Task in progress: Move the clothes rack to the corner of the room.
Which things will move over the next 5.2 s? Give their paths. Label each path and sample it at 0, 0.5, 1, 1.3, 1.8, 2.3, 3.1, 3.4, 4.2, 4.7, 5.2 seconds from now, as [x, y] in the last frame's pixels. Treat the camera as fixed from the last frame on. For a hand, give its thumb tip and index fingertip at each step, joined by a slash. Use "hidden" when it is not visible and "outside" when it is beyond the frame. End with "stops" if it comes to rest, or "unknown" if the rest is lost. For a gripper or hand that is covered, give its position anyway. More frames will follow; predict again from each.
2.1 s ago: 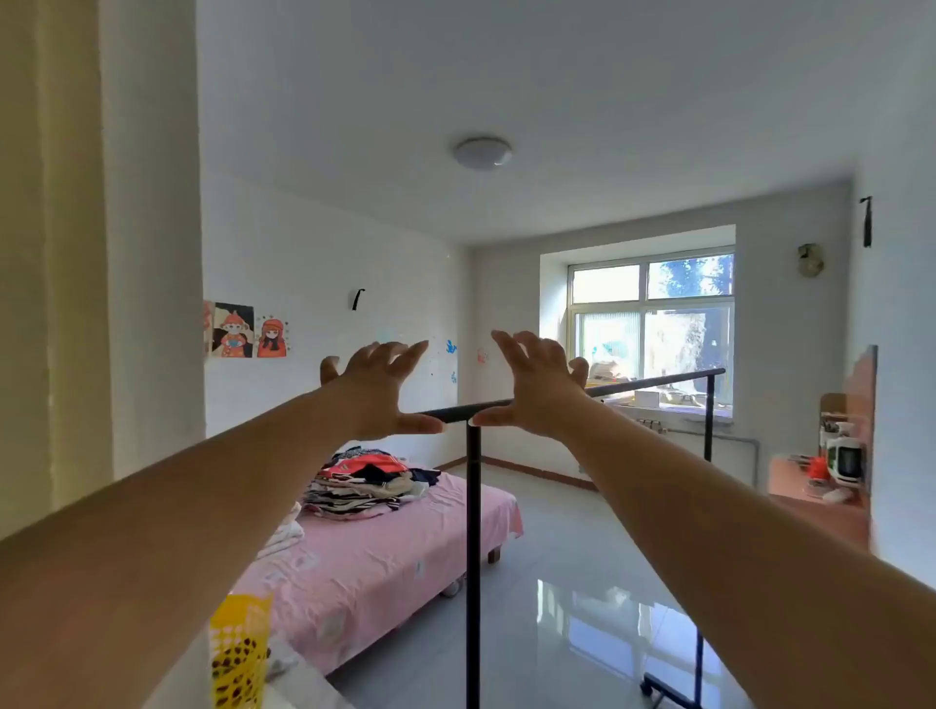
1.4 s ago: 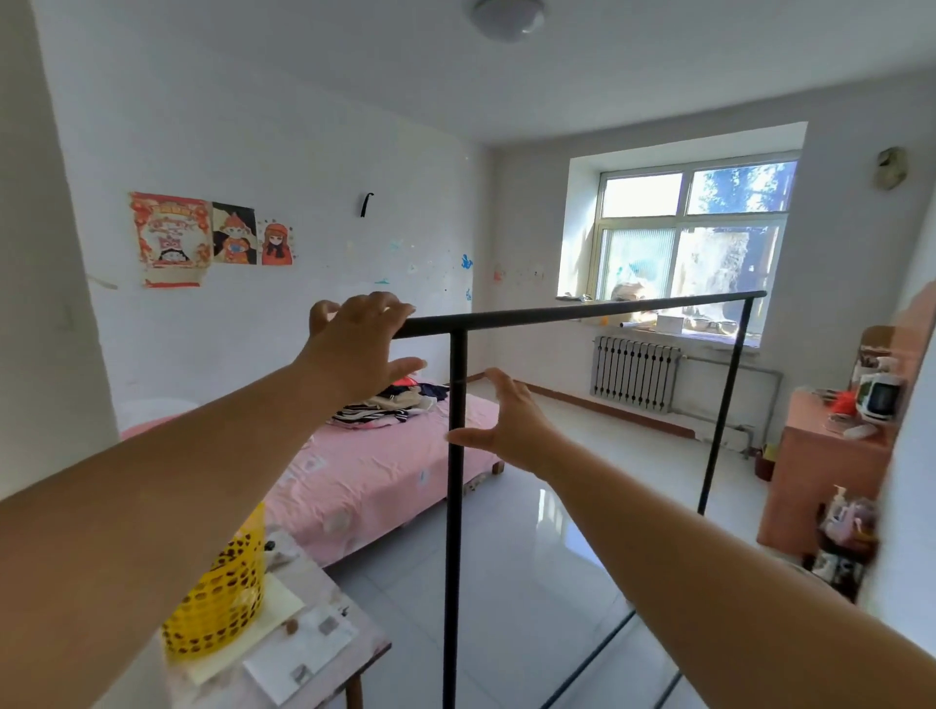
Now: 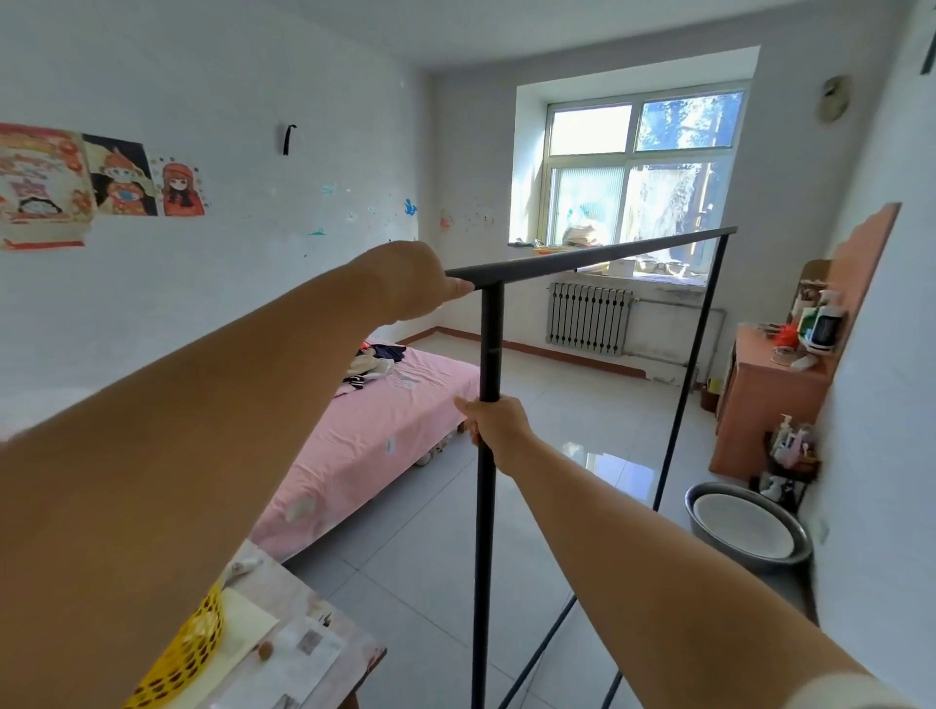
black metal clothes rack: [617, 251] [665, 239] [663, 230] [633, 228] [599, 220] [607, 217] [583, 216] [584, 216] [581, 216] [559, 215] [546, 216]
left hand: [467, 281]/[426, 295] [528, 264]/[491, 275] [566, 254]/[537, 256] [561, 247]/[537, 246] [554, 238]/[539, 235] [556, 235]/[547, 232] [544, 228]/[539, 224] [546, 226]/[541, 223] [540, 223]/[537, 218] [515, 219]/[515, 216] [500, 221]/[502, 217]
right hand: [453, 403]/[467, 411] [502, 366]/[512, 374] [536, 338]/[546, 342] [538, 322]/[546, 325] [538, 297]/[543, 301] [545, 283]/[549, 286] [540, 266]/[543, 267] [541, 262]/[546, 263] [540, 252]/[542, 253] [521, 247]/[523, 249] [508, 248]/[510, 247]

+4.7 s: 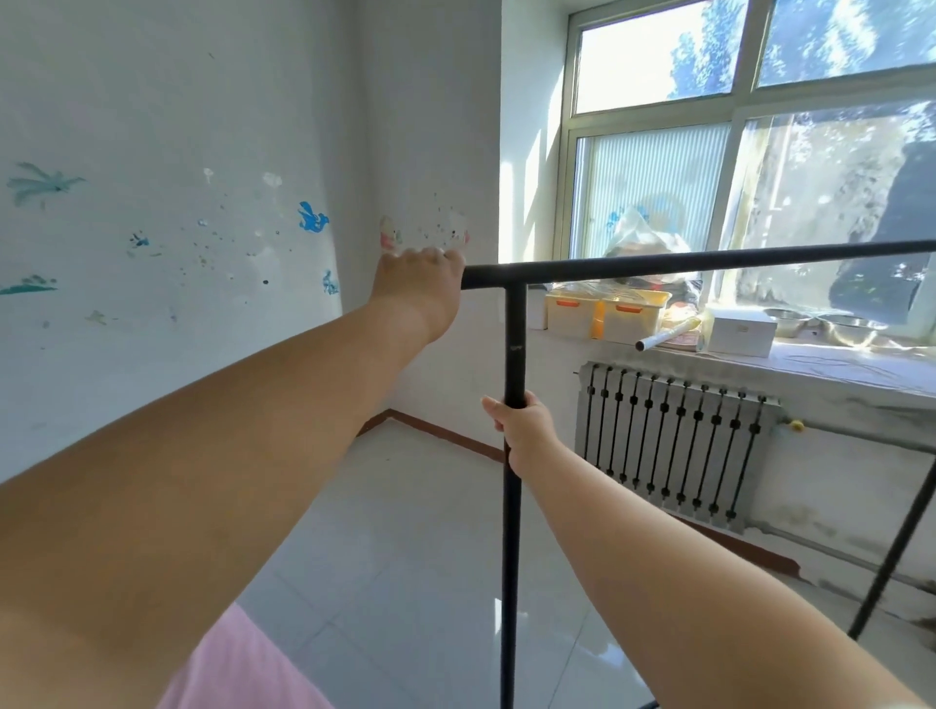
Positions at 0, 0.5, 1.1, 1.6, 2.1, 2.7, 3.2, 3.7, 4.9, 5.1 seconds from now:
black metal clothes rack: [717, 260] [612, 254] [529, 249] [465, 248] [425, 248] [375, 249] [321, 248] [283, 245] [243, 238] [234, 238]
left hand: [433, 274]/[440, 255] [399, 269]/[410, 251] [372, 251]/[378, 245] [331, 248]/[339, 242] [307, 246]/[314, 242] [273, 244]/[278, 242] [222, 243]/[227, 241] [180, 242]/[187, 239] [141, 240]/[150, 234] [129, 240]/[138, 235]
right hand: [481, 399]/[493, 397] [441, 368]/[452, 366] [401, 334]/[408, 336] [358, 318]/[365, 321] [330, 310]/[337, 309] [294, 305]/[302, 304] [243, 300]/[251, 300] [208, 294]/[215, 293] [181, 293]/[188, 292] [171, 292]/[177, 291]

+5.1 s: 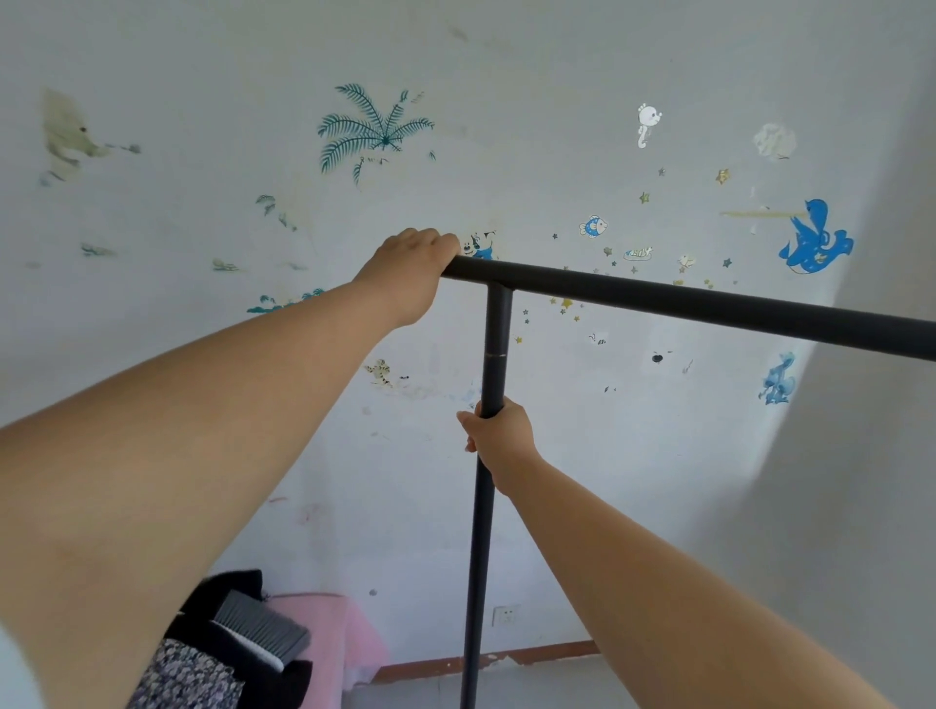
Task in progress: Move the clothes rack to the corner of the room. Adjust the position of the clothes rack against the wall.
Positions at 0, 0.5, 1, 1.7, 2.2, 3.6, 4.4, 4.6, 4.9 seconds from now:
black metal clothes rack: [717, 307] [638, 287] [582, 269] [561, 254] [570, 263] [825, 283] stops
left hand: [420, 262]/[446, 249] [377, 252]/[397, 244] [355, 245]/[373, 237] [356, 237]/[373, 228] [346, 249]/[366, 232] [616, 289]/[614, 209] outside outside outside
right hand: [467, 414]/[480, 419] [419, 383]/[432, 386] [394, 356]/[408, 358] [396, 343]/[409, 342] [386, 352]/[402, 354] [674, 281]/[756, 226] outside outside outside

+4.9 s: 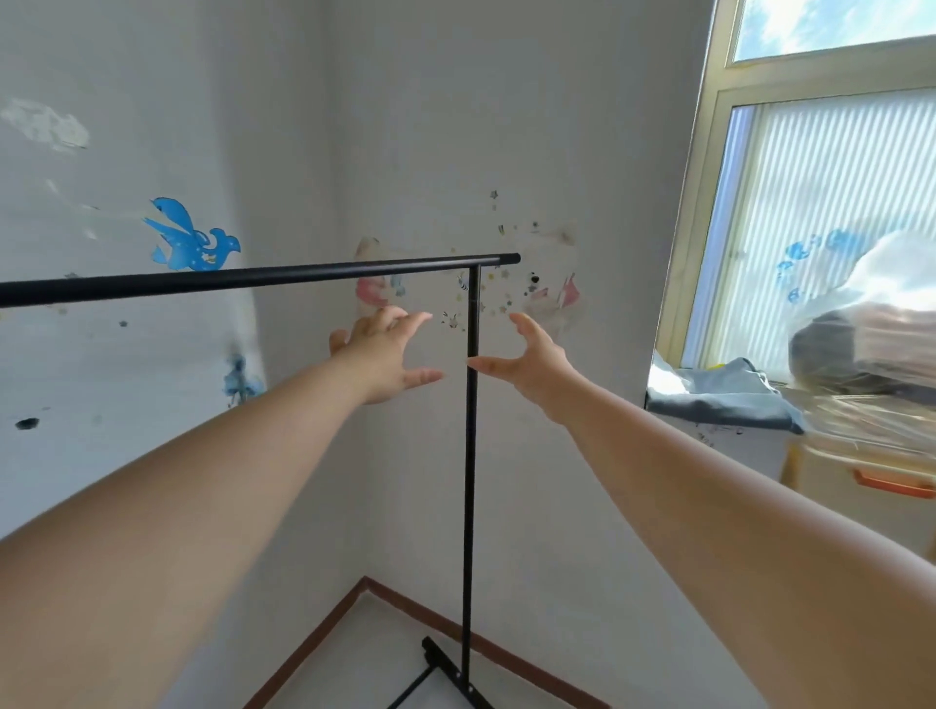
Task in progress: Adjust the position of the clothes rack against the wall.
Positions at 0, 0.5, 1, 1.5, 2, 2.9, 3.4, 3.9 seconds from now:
black metal clothes rack: [263, 276] [263, 276] [263, 276] [327, 265] [270, 265] [211, 260] [204, 261] [217, 261]
left hand: [442, 367]/[428, 310] [458, 352]/[446, 322] [476, 366]/[452, 341] [480, 377]/[474, 382] [445, 371]/[438, 372] [363, 358]/[359, 353] [360, 359]/[357, 354] [370, 359]/[364, 355]
right hand: [467, 355]/[511, 310] [479, 335]/[503, 312] [472, 329]/[481, 314] [462, 336]/[463, 337] [428, 332]/[425, 329] [344, 319]/[341, 314] [342, 321]/[338, 315] [350, 321]/[348, 315]

